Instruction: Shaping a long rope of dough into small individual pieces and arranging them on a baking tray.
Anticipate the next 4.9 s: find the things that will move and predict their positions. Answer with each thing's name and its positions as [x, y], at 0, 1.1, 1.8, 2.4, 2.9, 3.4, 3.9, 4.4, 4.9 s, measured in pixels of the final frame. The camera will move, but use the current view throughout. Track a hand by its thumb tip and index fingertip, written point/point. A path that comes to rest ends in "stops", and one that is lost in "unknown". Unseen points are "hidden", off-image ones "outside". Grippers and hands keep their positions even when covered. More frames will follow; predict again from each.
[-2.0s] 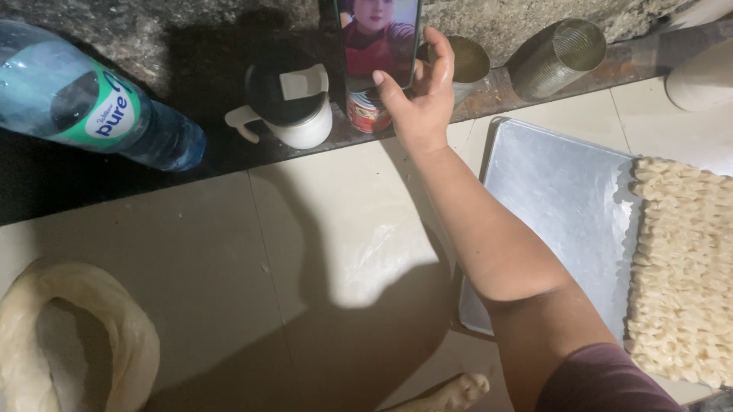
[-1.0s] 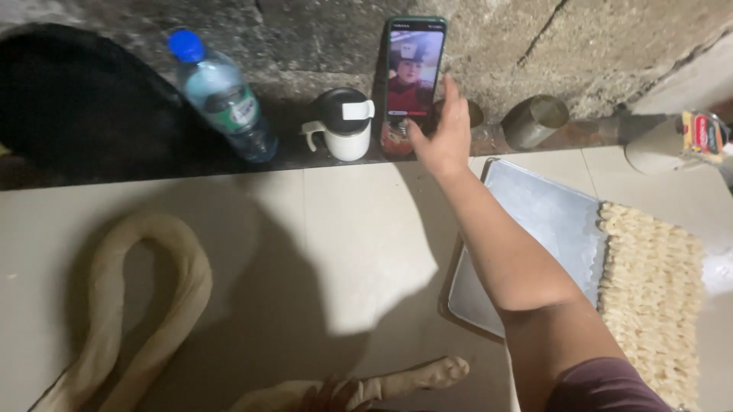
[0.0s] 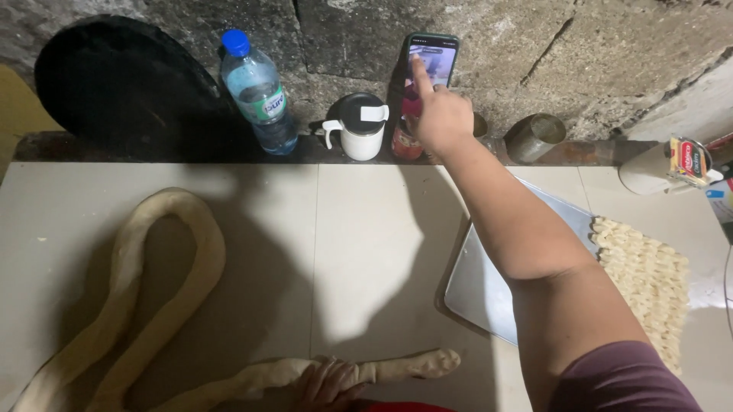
long dough rope: [180, 309] [180, 309] [177, 294] [173, 291] [173, 297] [181, 295] [168, 312] [163, 316] [178, 295]
left hand: [357, 388]/[366, 379] [359, 382]/[366, 380] [356, 368]/[364, 360] [382, 323]/[374, 288] [333, 395]/[335, 330] outside/[330, 379] [459, 387]/[454, 373] [482, 365]/[480, 366] [466, 370]/[455, 375]
right hand: [405, 119]/[417, 57] [418, 131]/[420, 63] [402, 367]/[398, 305] [399, 338]/[416, 287] [370, 403]/[370, 348] [452, 406]/[437, 368] [458, 387]/[462, 370] [472, 364]/[482, 351] [621, 259]/[611, 249]

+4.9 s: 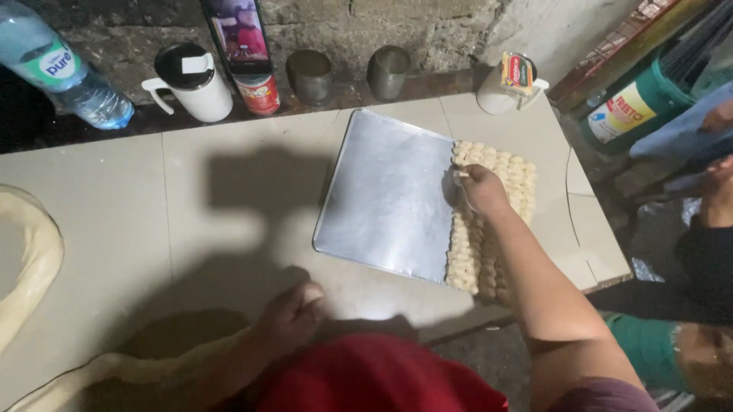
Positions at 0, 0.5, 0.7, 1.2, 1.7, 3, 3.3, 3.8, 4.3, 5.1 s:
long dough rope: [23, 300] [35, 283] [47, 263] hidden hidden outside outside outside [17, 310] [1, 327]
small dough piece: [460, 174] [459, 148] [474, 147] [459, 149] stops
small dough piece: hidden hidden hidden hidden hidden hidden [292, 314] [433, 194] [440, 188] [452, 178]
left hand: [321, 303]/[314, 311] [306, 301]/[307, 304] [314, 308]/[311, 302] [218, 341]/[172, 294] [220, 335]/[227, 319] [317, 323]/[303, 267] [315, 311]/[319, 327] [298, 322]/[296, 306] [291, 329]/[307, 316] [346, 341]/[349, 329]
right hand: [466, 177]/[463, 170] [460, 152]/[467, 158] [454, 161]/[463, 159] [215, 346]/[204, 326] [182, 351]/[189, 318] [297, 325]/[295, 312] [291, 317]/[301, 298] [446, 199]/[439, 190] [429, 203]/[426, 215] [334, 252]/[350, 253]

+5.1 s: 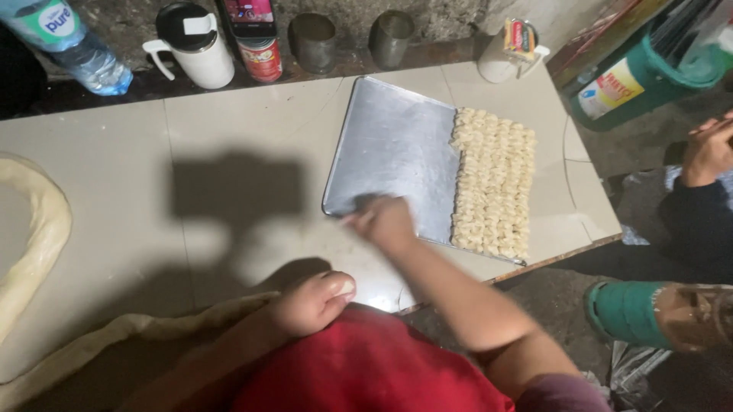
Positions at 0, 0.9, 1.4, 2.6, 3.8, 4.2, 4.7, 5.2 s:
smartphone in green case: [251, 16] [251, 16] [251, 16] outside [324, 80] [421, 59] [409, 8] outside
long dough rope: [29, 280] [36, 263] [26, 277] [12, 269] [6, 295] stops
small dough piece: [346, 220] [456, 149] [456, 149] hidden hidden hidden hidden hidden
left hand: [357, 298]/[359, 288] [329, 286]/[311, 235] [345, 281]/[344, 280] [219, 322]/[220, 304] [240, 230]/[246, 207] [220, 278]/[228, 257] [193, 324]/[198, 307] [200, 323]/[206, 309]
right hand: [344, 214]/[358, 216] [322, 286]/[315, 277] [316, 254]/[326, 257] outside [413, 67]/[406, 50] [542, 17]/outside [543, 16]/outside outside

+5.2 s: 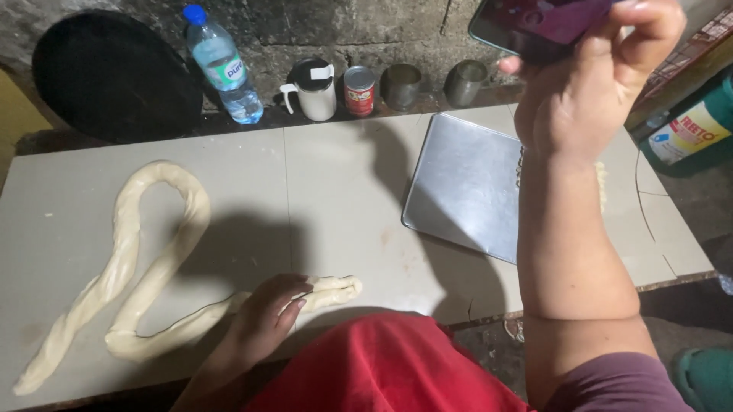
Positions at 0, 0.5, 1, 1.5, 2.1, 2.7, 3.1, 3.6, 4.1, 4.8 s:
smartphone in green case: [550, 21] [547, 22] outside outside outside outside outside outside stops
left hand: [300, 303]/[307, 290] [299, 308]/[306, 290] [303, 309]/[311, 292] [302, 309]/[311, 292] [286, 328]/[270, 288] [289, 328]/[273, 292] stops
right hand: [592, 28]/[621, 19] [550, 24]/outside [595, 15]/outside [587, 22]/[610, 6] [572, 18]/[583, 11] [568, 23]/[587, 19] [570, 21]/[583, 18] [573, 18]/[580, 20] [573, 17]/[576, 23] [570, 19]/[572, 27]

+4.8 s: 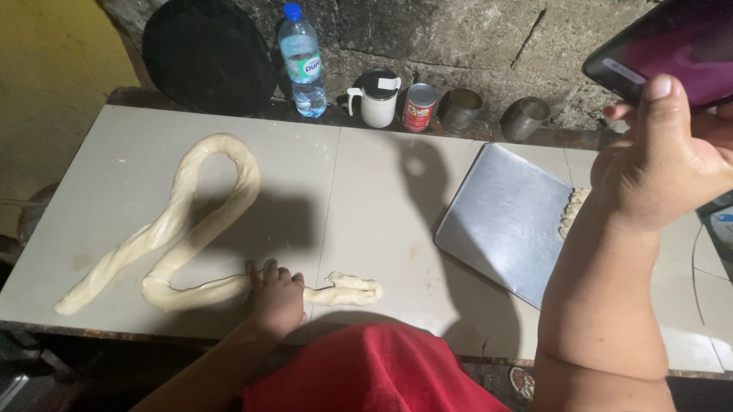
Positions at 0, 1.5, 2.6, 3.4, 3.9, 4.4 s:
smartphone in green case: [673, 46] [439, 144] [424, 176] [562, 48] [543, 47] [602, 34]
left hand: [304, 316]/[297, 280] [344, 244]/[346, 217] [373, 170]/[367, 164] [431, 66]/[397, 54] unknown
right hand: [666, 75]/[665, 84] [432, 192]/[464, 166] [425, 221]/[449, 200] [535, 91]/[596, 87] [532, 67]/[600, 60] [594, 38]/[698, 9]

